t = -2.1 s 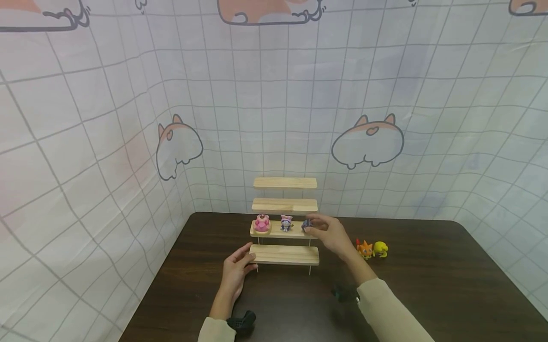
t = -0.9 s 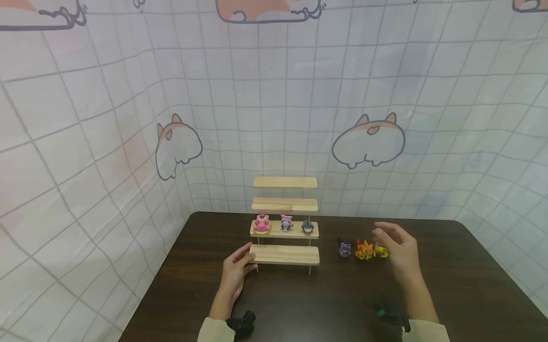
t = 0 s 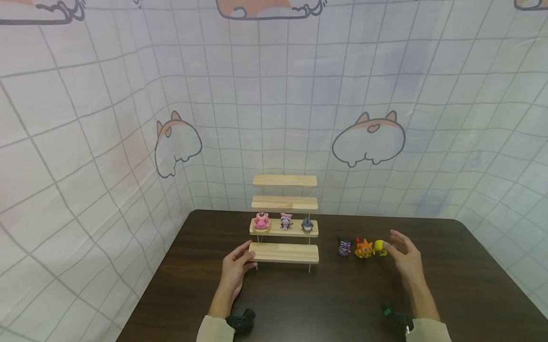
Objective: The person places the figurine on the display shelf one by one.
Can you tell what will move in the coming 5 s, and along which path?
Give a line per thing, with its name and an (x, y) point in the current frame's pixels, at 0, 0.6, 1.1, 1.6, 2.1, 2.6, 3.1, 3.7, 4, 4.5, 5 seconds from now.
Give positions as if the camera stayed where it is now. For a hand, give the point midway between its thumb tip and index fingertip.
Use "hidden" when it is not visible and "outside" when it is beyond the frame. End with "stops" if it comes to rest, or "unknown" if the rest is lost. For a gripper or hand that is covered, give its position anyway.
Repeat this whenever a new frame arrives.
yellow figurine: (380, 247) (380, 247) (380, 247) (381, 248) (383, 249) (386, 245) (386, 240) (380, 233) (370, 231) (354, 233) (337, 238)
right hand: (382, 233) (378, 239) (376, 240) (375, 243) (377, 243) (381, 239) (381, 233) (374, 226) (364, 225) (348, 228) (332, 234)

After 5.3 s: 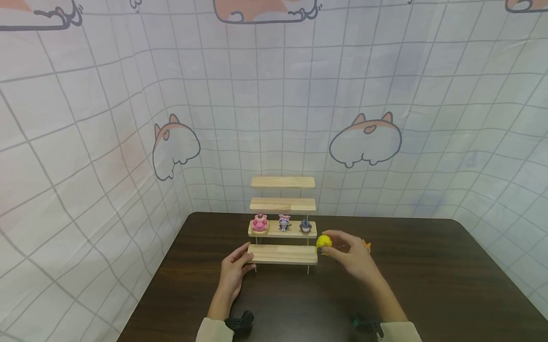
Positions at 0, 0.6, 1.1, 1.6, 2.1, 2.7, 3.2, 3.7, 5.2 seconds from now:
yellow figurine: (324, 243) (298, 253) (282, 252) (272, 249) (266, 247) (264, 247) stops
right hand: (319, 239) (296, 248) (280, 247) (270, 243) (264, 242) (262, 241) (261, 241) (260, 241) (281, 251)

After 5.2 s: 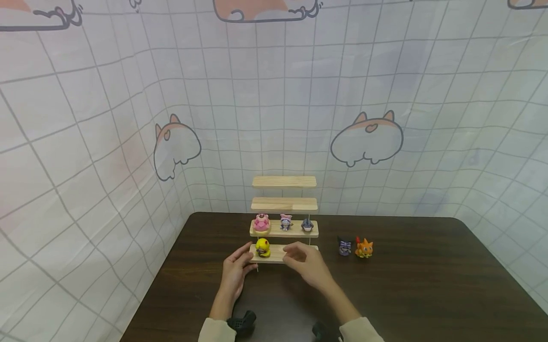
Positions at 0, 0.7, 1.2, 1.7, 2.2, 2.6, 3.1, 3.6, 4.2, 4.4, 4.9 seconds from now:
orange spiky figurine: (365, 249) (365, 249) (365, 249) (365, 249) (364, 247) (364, 247) (364, 248) (366, 247) (370, 240) (369, 238) (365, 234)
right hand: (282, 251) (319, 244) (352, 230) (368, 232) (363, 241) (361, 244) (361, 244) (362, 243) (366, 236) (365, 233) (361, 229)

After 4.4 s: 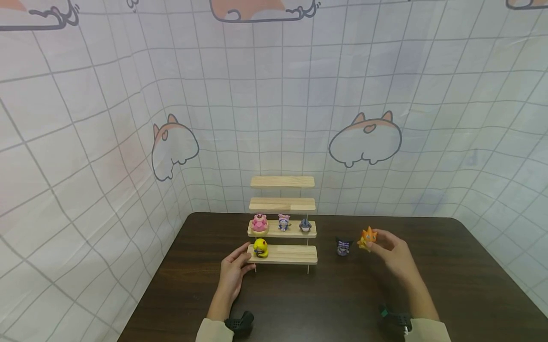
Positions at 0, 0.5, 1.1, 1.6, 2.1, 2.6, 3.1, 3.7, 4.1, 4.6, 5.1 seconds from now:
orange spiky figurine: (367, 238) (363, 234) (346, 237) (327, 244) (306, 253) (293, 255) (287, 249) stops
right hand: (363, 234) (359, 230) (343, 233) (325, 242) (304, 251) (291, 252) (285, 246) stops

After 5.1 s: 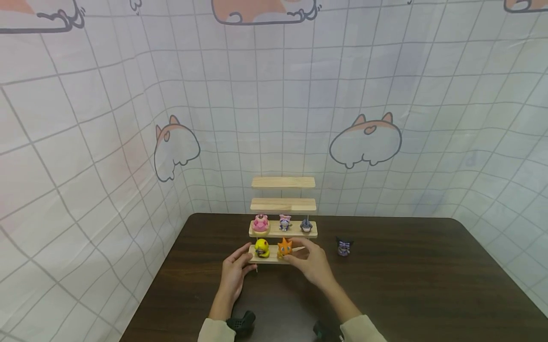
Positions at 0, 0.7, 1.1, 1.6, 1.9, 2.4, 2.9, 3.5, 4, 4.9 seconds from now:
right hand: (285, 245) (312, 251) (339, 243) (350, 238) (345, 240) (341, 241) (340, 242) (341, 241) (342, 241) (336, 237)

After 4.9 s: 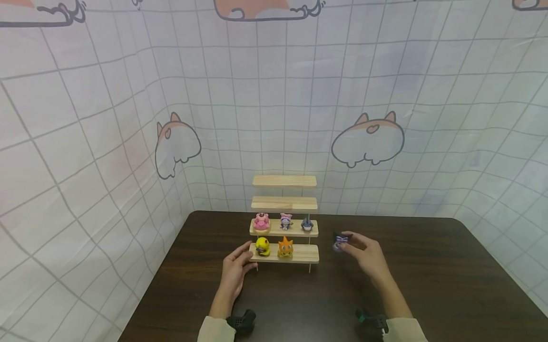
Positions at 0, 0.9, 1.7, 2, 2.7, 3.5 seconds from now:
purple and black figurine: (341, 242) (323, 244) (314, 248) (312, 249) stops
right hand: (337, 236) (320, 239) (311, 242) (309, 243) stops

